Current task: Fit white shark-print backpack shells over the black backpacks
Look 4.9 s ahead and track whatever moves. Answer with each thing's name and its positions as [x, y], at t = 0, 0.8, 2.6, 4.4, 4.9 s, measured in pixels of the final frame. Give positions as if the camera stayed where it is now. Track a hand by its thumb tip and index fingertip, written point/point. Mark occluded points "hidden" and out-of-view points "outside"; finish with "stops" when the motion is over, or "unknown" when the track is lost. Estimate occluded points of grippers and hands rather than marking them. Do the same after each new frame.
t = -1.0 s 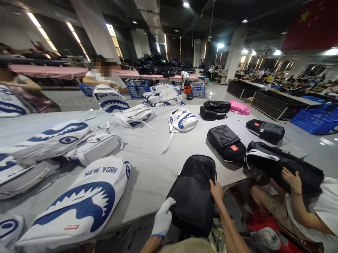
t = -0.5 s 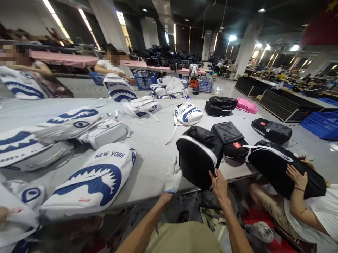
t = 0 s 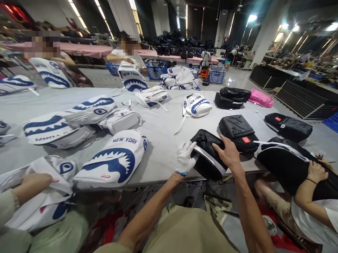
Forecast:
inside-out backpack with black lining and white shark-print exterior: [210, 155] [214, 160] [206, 150] [199, 151] [201, 162]
left hand: [195, 154]/[195, 143] [199, 162]/[195, 154] unknown
right hand: [216, 144]/[221, 137] [225, 150]/[231, 150] [220, 132]/[226, 131] [207, 154]/[206, 142] [213, 175]/[214, 167]

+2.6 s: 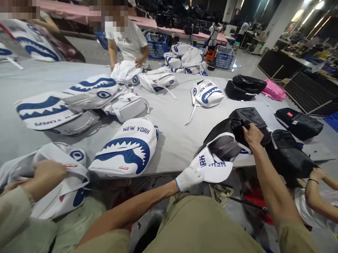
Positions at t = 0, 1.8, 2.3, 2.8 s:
inside-out backpack with black lining and white shark-print exterior: [224, 144] [221, 146] [228, 159] [248, 206]
right hand: [242, 127]/[248, 127] [229, 150]/[230, 137] [241, 172]/[242, 165] [294, 242]/[290, 234]

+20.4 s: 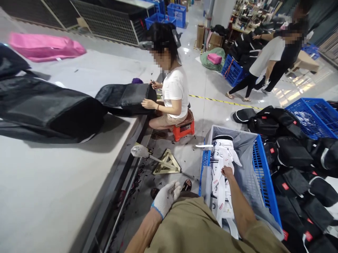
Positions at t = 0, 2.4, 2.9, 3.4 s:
black inside-out backpack with white zipper trim: [50, 111] outside [26, 208] outside
left hand: [175, 184]/[175, 180] [46, 137]/[43, 141] [68, 217]/[65, 210] [27, 240]/[4, 244]

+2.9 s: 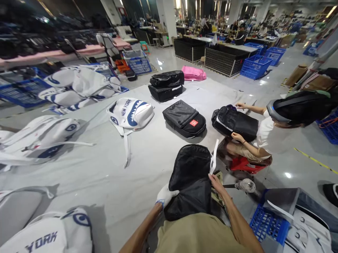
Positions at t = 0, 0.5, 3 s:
black inside-out backpack with white zipper trim: [190, 181] [183, 174] [203, 204]
left hand: [178, 191]/[177, 184] [168, 194]/[160, 187] unknown

